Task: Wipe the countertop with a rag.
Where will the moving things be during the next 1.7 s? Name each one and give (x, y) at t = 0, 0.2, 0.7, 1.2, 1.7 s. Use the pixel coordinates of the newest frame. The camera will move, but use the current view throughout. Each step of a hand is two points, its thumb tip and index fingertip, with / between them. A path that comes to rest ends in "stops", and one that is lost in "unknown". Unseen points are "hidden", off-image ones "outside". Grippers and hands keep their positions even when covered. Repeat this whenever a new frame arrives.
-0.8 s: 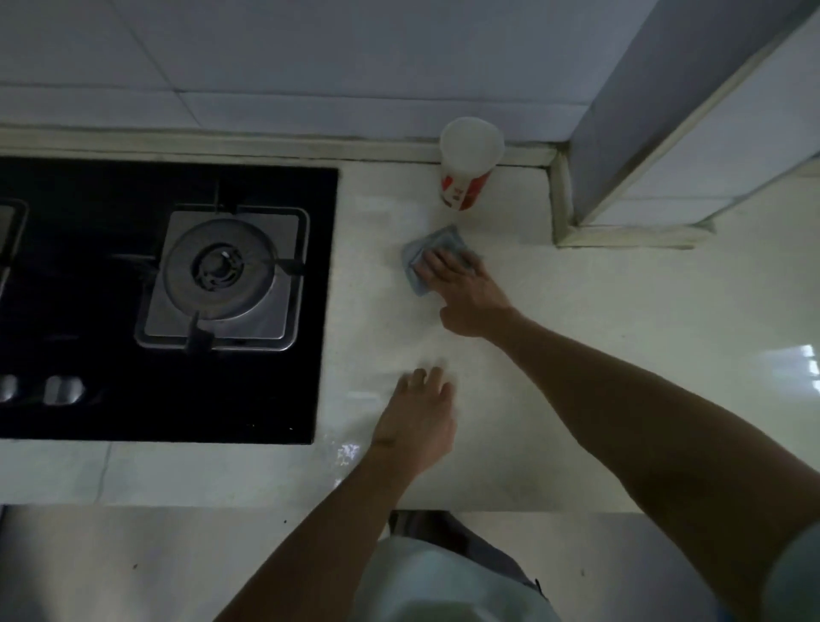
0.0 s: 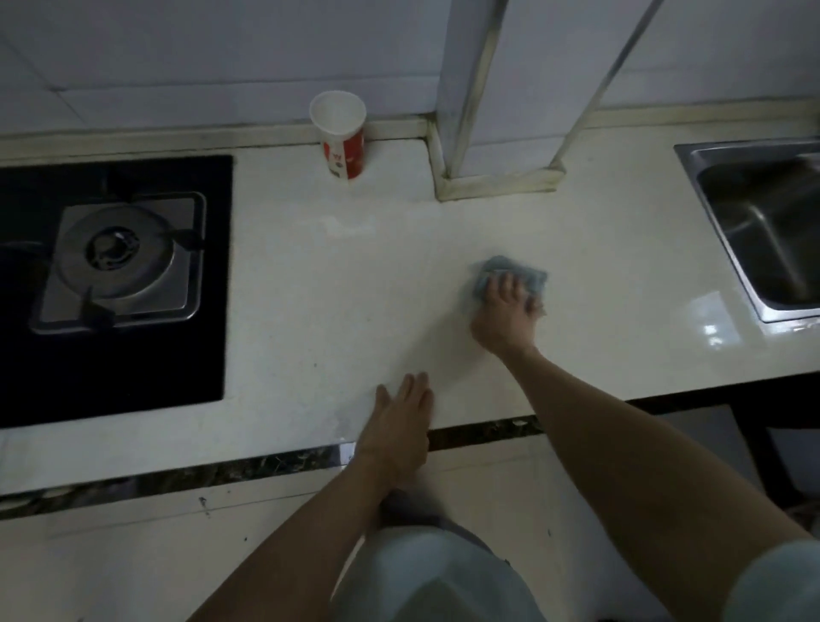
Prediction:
blue-gray rag: (510, 283) (431, 312) (610, 350) (637, 288) (538, 299)
left hand: (419, 429)/(425, 383) (421, 442)/(422, 396) (493, 440)/(493, 403) (510, 415)/(506, 374) (517, 415)/(506, 378)
right hand: (482, 316)/(497, 275) (433, 361)/(415, 310) (608, 394)/(597, 341) (615, 323)/(618, 280) (535, 345)/(519, 295)

